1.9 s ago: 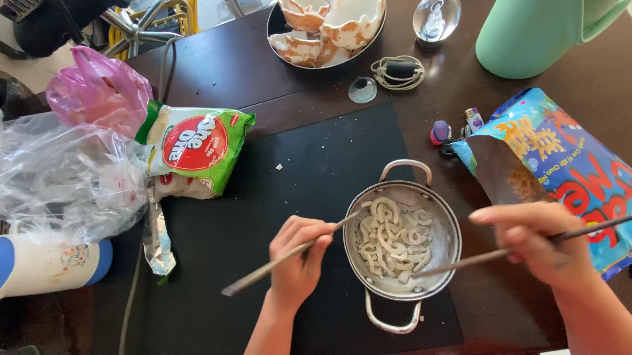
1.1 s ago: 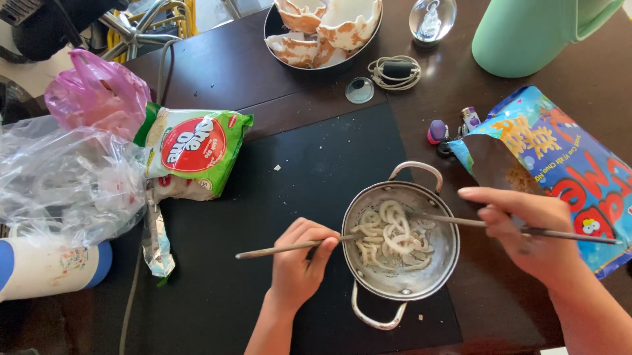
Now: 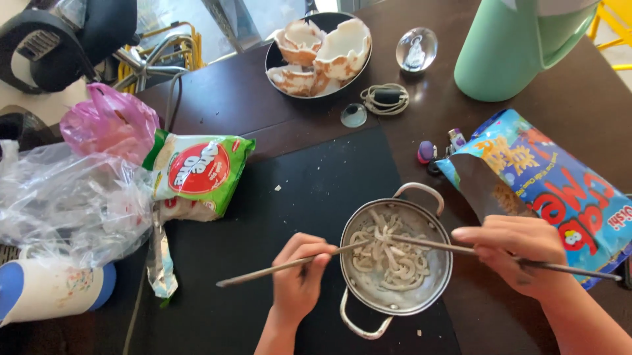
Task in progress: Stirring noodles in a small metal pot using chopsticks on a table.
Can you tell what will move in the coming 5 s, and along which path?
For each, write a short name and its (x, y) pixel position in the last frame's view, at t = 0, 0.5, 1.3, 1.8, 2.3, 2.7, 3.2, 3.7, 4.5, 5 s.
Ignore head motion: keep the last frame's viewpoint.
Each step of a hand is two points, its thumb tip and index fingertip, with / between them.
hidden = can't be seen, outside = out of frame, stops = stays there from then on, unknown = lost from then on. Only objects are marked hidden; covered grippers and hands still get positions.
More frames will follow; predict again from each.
wooden chopstick: (294, 263) (309, 261) (287, 268) (315, 269) (306, 272) (280, 267) (298, 266) (312, 263) (287, 268) (306, 266)
wooden chopstick: (504, 257) (481, 246) (498, 253) (475, 251) (461, 282) (507, 250) (503, 261) (485, 269) (501, 263) (493, 272)
left hand: (324, 254)/(333, 251) (340, 258)/(349, 255) (321, 256)/(331, 251) (348, 268)/(351, 264) (341, 259)/(345, 254) (312, 255)/(319, 254) (329, 260)/(340, 259) (347, 256)/(352, 250) (317, 261)/(329, 257) (340, 260)/(346, 253)
right hand: (477, 245)/(458, 234) (457, 236)/(440, 225) (479, 253)/(466, 235) (448, 242)/(431, 230) (441, 293)/(418, 275) (495, 251)/(477, 218) (479, 250)/(456, 237) (451, 266)/(429, 257) (480, 249)/(457, 238) (452, 265)/(434, 253)

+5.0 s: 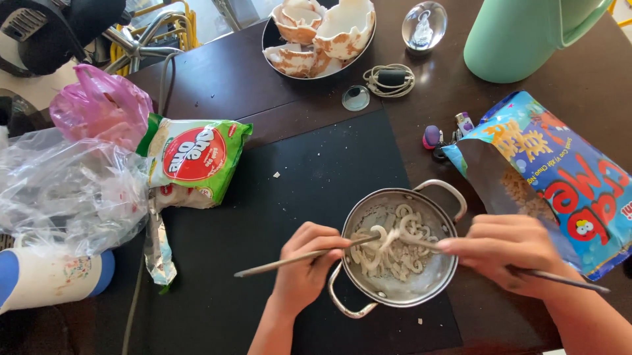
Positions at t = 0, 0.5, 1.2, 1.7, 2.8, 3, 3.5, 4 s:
wooden chopstick: (306, 256) (312, 256) (303, 252) (319, 248) (309, 256) (305, 240) (300, 250) (298, 253)
wooden chopstick: (504, 264) (489, 253) (516, 236) (468, 239) (501, 231) (487, 220) (486, 230) (511, 216)
white noodles: (393, 246) (394, 245) (394, 256) (396, 260) (388, 251) (387, 249) (389, 260) (391, 257)
left hand: (342, 251)/(348, 243) (342, 252)/(349, 248) (326, 255)/(337, 253) (348, 250)/(350, 247) (327, 251)/(332, 251) (316, 237)/(323, 239) (314, 247)/(322, 246) (316, 247)/(321, 251)
right hand: (459, 256)/(440, 243) (455, 242)/(434, 231) (502, 223)/(478, 208) (441, 251)/(431, 233) (482, 238)/(467, 225) (469, 227)/(454, 222) (482, 234)/(457, 230) (497, 220)/(480, 210)

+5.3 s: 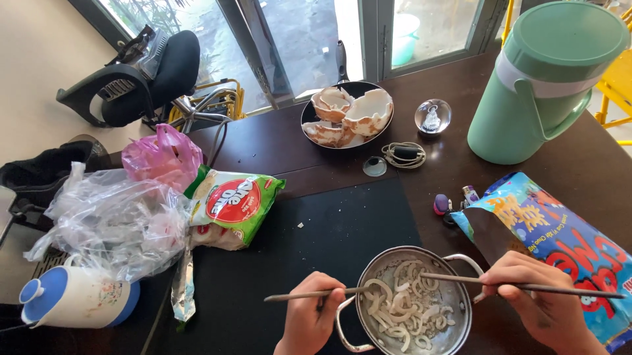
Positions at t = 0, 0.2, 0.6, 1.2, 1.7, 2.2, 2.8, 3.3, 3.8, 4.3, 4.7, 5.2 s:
wooden chopstick: (318, 294) (331, 297) (326, 293) (343, 298) (340, 299) (338, 299) (341, 301) (342, 303) (343, 304) (344, 304) (344, 305) (324, 296)
wooden chopstick: (521, 286) (495, 295) (506, 291) (483, 302) (484, 295) (499, 294) (506, 294) (501, 295) (500, 296) (497, 299) (494, 300) (515, 285)
left hand: (340, 288)/(343, 294) (352, 294)/(352, 299) (338, 289)/(345, 294) (357, 296)/(360, 298) (360, 298)/(362, 298) (351, 297)/(358, 299) (358, 298)/(361, 299) (361, 301)/(364, 300) (362, 302)/(365, 301) (363, 302)/(366, 301) (363, 303)/(366, 302) (340, 292)/(344, 299)
right hand: (503, 287)/(483, 281) (474, 300)/(462, 293) (494, 297)/(472, 297) (472, 307)/(459, 307) (477, 299)/(458, 300) (492, 299)/(467, 295) (497, 300)/(471, 296) (493, 299)/(468, 295) (489, 301)/(465, 294) (485, 302)/(462, 295) (484, 305)/(460, 297) (504, 288)/(481, 285)

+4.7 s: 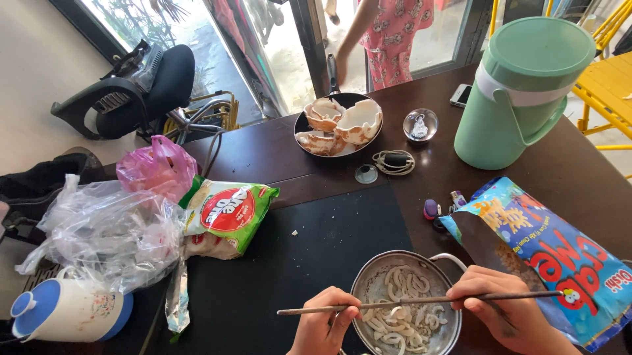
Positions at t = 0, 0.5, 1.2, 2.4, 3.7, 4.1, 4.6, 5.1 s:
wooden chopstick: (338, 309) (318, 300) (336, 302) (329, 300) (317, 298) (309, 301) (335, 302) (329, 300)
wooden chopstick: (481, 298) (500, 283) (461, 303) (471, 280) (493, 282) (505, 280) (463, 283) (479, 283)
left hand: (356, 306)/(359, 305) (333, 295)/(337, 303) (351, 301)/(352, 303) (345, 298)/(349, 300) (326, 296)/(336, 297) (331, 298)/(337, 308) (345, 300)/(349, 308) (343, 298)/(344, 306)
right hand: (471, 303)/(449, 296) (489, 286)/(469, 285) (455, 306)/(446, 314) (463, 281)/(449, 287) (487, 288)/(465, 289) (493, 284)/(473, 278) (453, 283)/(444, 293) (474, 272)/(467, 291)

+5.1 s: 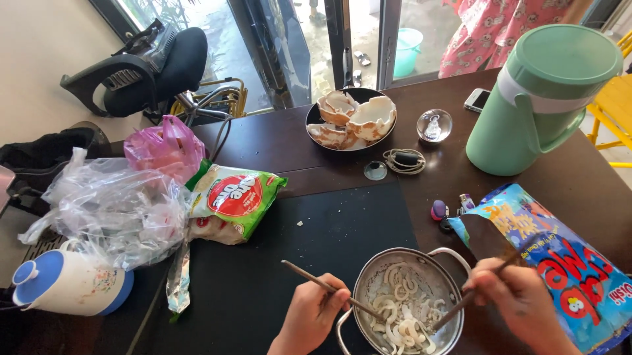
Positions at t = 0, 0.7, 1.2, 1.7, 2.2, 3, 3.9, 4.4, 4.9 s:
wooden chopstick: (334, 290) (318, 285) (337, 291) (322, 284) (338, 290) (331, 290) (341, 289) (328, 286) (323, 285)
wooden chopstick: (484, 284) (502, 282) (470, 287) (498, 279) (472, 285) (480, 286) (473, 284) (501, 283) (497, 279)
left hand: (348, 289)/(348, 297) (329, 281)/(337, 286) (354, 291)/(356, 295) (333, 281)/(342, 283) (353, 289)/(354, 292) (348, 288)/(351, 292) (357, 290)/(359, 291) (340, 284)/(347, 287) (342, 282)/(346, 284)
right hand: (480, 273)/(471, 291) (494, 286)/(473, 286) (458, 289)/(447, 295) (495, 279)/(474, 282) (464, 286)/(451, 289) (471, 288)/(456, 289) (464, 284)/(451, 287) (494, 287)/(473, 285) (481, 277)/(467, 278)

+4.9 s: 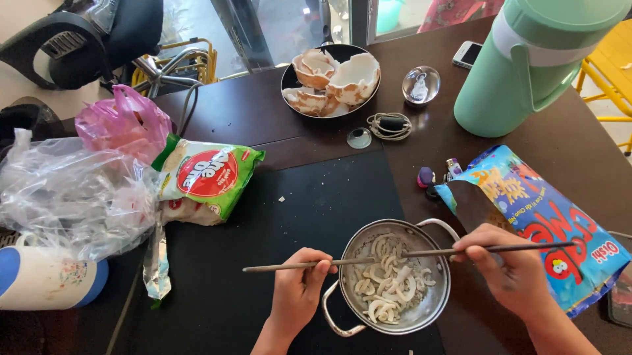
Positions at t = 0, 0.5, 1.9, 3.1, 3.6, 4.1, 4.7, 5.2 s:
wooden chopstick: (308, 265) (304, 265) (321, 267) (298, 270) (300, 268) (307, 270) (303, 268) (311, 266)
wooden chopstick: (488, 248) (496, 246) (456, 252) (482, 253) (479, 250) (486, 250) (480, 255) (471, 254)
left hand: (327, 261)/(332, 263) (320, 262)/(327, 260) (340, 265)/(342, 268) (314, 266)/(316, 276) (317, 263)/(326, 263) (319, 265)/(323, 277) (317, 264)/(325, 266) (328, 263)/(333, 270)
right hand: (471, 248)/(457, 248) (490, 248)/(468, 247) (443, 254)/(430, 256) (473, 249)/(462, 261) (464, 251)/(445, 249) (480, 248)/(461, 260) (467, 257)/(451, 257) (460, 254)/(447, 261)

